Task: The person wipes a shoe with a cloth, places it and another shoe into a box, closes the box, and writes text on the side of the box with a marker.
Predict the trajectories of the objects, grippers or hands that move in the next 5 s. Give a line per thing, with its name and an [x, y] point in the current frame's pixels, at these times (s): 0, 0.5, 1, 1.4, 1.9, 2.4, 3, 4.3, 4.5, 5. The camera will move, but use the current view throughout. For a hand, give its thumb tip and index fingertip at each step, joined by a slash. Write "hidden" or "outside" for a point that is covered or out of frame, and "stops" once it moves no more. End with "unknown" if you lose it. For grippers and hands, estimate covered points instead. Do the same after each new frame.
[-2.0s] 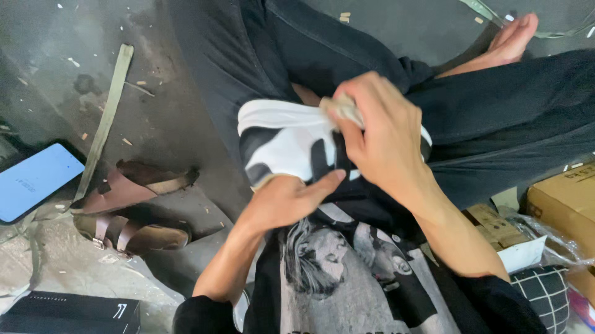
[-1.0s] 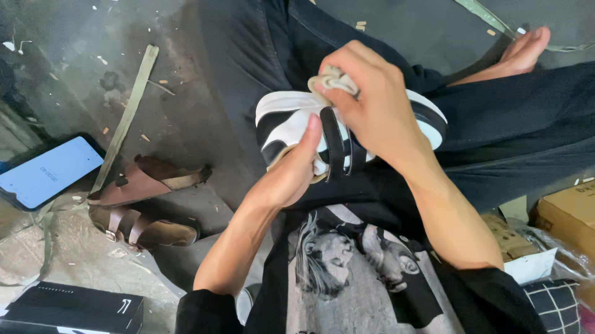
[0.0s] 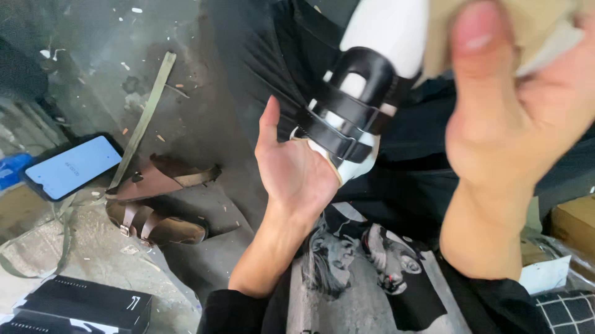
black and white velcro sneaker: [361, 88] [281, 86] [272, 104] [244, 132] [269, 116] [271, 107] [278, 114] [305, 112] [377, 118] [336, 108]
folded beige cloth: [507, 32] [295, 171] [313, 121] [323, 95] [320, 183] [314, 161] [345, 161] [406, 170] [422, 154] [369, 128]
left hand: [277, 98]/[338, 86] [206, 123]/[255, 98] [202, 135]/[249, 109] [304, 208]/[288, 211] [332, 191]/[307, 204] [321, 175]/[303, 185] [342, 168]/[322, 188] [288, 230]/[263, 218] [335, 191]/[319, 166] [284, 147]/[287, 124]
right hand: [481, 12]/outside [299, 165]/[288, 164] [307, 111]/[305, 110] [319, 92]/[320, 87] [311, 162]/[311, 168] [312, 148]/[310, 146] [319, 151]/[333, 149] [391, 177]/[402, 156] [404, 154]/[420, 130] [352, 124]/[369, 115]

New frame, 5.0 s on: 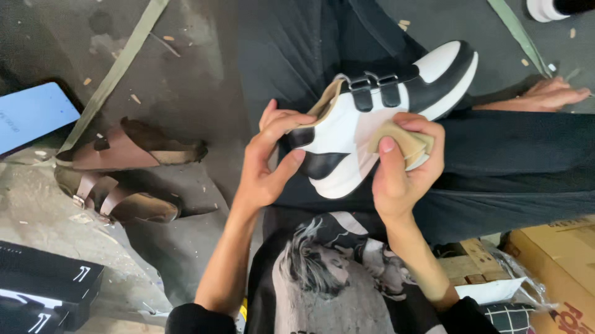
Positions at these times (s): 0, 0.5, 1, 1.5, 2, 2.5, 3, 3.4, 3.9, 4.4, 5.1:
black and white velcro sneaker: [377, 116] [373, 111] [364, 95] [367, 100] [377, 108] [384, 114] [386, 119] [387, 114] [383, 125] [390, 129] [395, 132]
folded beige cloth: [405, 145] [369, 158] [363, 153] [367, 164] [374, 161] [374, 165] [410, 127] [371, 139] [395, 168] [440, 144] [396, 181]
left hand: [305, 149]/[312, 121] [327, 126]/[333, 148] [309, 114]/[323, 134] [327, 123]/[339, 139] [333, 122]/[340, 140] [335, 123]/[343, 140] [341, 127]/[344, 147] [341, 114]/[337, 137] [343, 132]/[341, 152] [356, 136]/[349, 158] [363, 132]/[353, 157]
right hand: [388, 136]/[407, 129] [343, 146]/[365, 144] [333, 144]/[360, 143] [338, 150]/[362, 151] [348, 150]/[366, 148] [351, 160]/[371, 154] [390, 114]/[413, 127] [352, 125]/[362, 128] [371, 172]/[387, 155] [423, 146]/[435, 135] [367, 182]/[392, 168]

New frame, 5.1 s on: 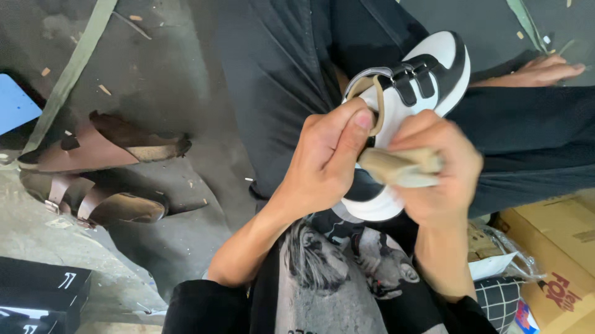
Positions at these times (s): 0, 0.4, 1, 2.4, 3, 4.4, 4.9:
black and white velcro sneaker: [402, 113] [402, 121] [406, 115] [409, 114] [396, 116] [328, 126] [336, 130]
folded beige cloth: [402, 167] [408, 93] [393, 113] [392, 124] [352, 86] [363, 109] [360, 93]
left hand: [367, 116]/[355, 144] [371, 129]/[359, 155] [356, 121]/[348, 148] [356, 119]/[362, 147] [336, 112]/[325, 140] [314, 55]/[309, 96] [313, 56]/[301, 89]
right hand: [370, 170]/[396, 153] [393, 90]/[416, 111] [379, 106]/[392, 115] [384, 116]/[387, 115] [358, 94]/[363, 99] [336, 130]/[340, 114] [331, 112]/[342, 101]

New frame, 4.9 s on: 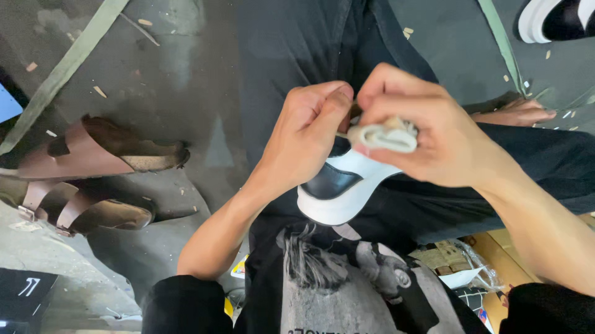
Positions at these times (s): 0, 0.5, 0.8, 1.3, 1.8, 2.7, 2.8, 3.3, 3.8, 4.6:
black and white velcro sneaker: [358, 167] [357, 167] [365, 165] [365, 168] [374, 172] [408, 172] [404, 166] [414, 186] [521, 209] outside
folded beige cloth: [385, 136] [366, 165] [384, 121] [397, 131] [435, 121] [519, 169] [490, 183] [457, 221] [517, 278] [499, 290]
left hand: [342, 94]/[328, 125] [353, 95]/[336, 125] [347, 100]/[331, 127] [346, 99]/[336, 135] [355, 115]/[342, 142] [391, 195]/[351, 191] [375, 227]/[330, 189] [343, 259]/[355, 240] [482, 269]/[492, 260] outside/[559, 297]
right hand: [356, 151]/[366, 141] [353, 159]/[357, 165] [363, 110]/[382, 122] [370, 136]/[377, 126] [414, 119]/[414, 113] [512, 161]/[511, 153] [482, 173]/[487, 171] [453, 215]/[453, 208] [514, 276]/[513, 272] [520, 322]/[483, 277]

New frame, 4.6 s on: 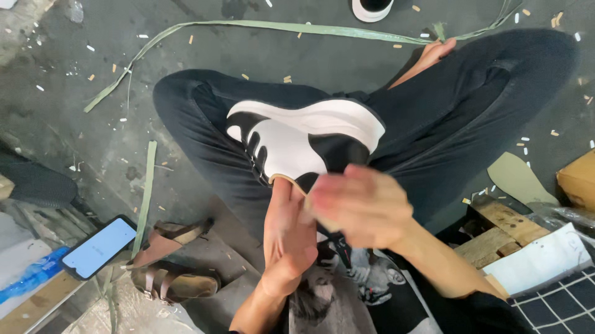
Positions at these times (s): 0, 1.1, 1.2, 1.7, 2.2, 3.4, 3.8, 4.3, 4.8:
black and white velcro sneaker: [302, 144] [258, 158] [238, 151] [184, 121] [167, 117] [156, 125] [164, 125] [165, 122] [138, 160]
folded beige cloth: [324, 212] [299, 172] [268, 157] [183, 160] [157, 102] [204, 39] [146, 94] [124, 72] [158, 14]
left hand: [309, 251]/[307, 190] [215, 245]/[225, 204] [239, 215]/[238, 164] [167, 158]/[171, 119] [141, 110]/[153, 111] [146, 140]/[149, 138] [153, 120]/[144, 100] [161, 121]/[150, 102] [140, 180]/[136, 154]
right hand: [351, 231]/[316, 208] [319, 187]/[296, 163] [289, 167]/[267, 150] [194, 160]/[177, 163] [162, 89]/[144, 91] [185, 28]/[207, 25] [157, 93]/[129, 106] [118, 67]/[122, 82] [172, 24]/[148, 16]

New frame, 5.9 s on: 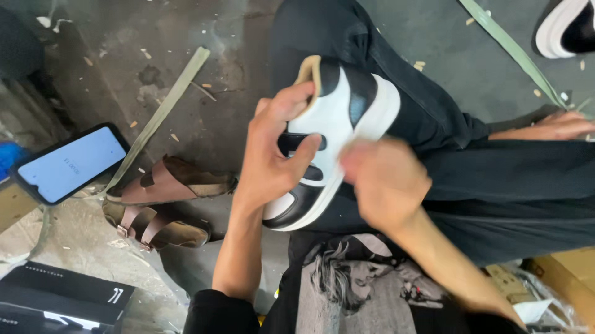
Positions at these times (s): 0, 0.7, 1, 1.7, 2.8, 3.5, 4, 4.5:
black and white velcro sneaker: [330, 139] [351, 155] [349, 149] [354, 145] [357, 158] [355, 162] [373, 176] [393, 182]
folded beige cloth: [350, 153] [368, 184] [371, 168] [424, 151] [410, 135] [389, 239] [356, 247] [518, 156]
left hand: [313, 140]/[313, 90] [342, 149]/[324, 117] [333, 137]/[312, 105] [337, 142]/[324, 109] [340, 149]/[357, 138] [340, 153]/[351, 139] [360, 171]/[373, 145] [399, 189]/[366, 183]
right hand: [370, 173]/[343, 160] [370, 202]/[363, 212] [365, 195]/[356, 196] [415, 136]/[415, 138] [420, 138]/[399, 117] [395, 231]/[377, 229] [357, 243]/[343, 243] [509, 156]/[518, 135]

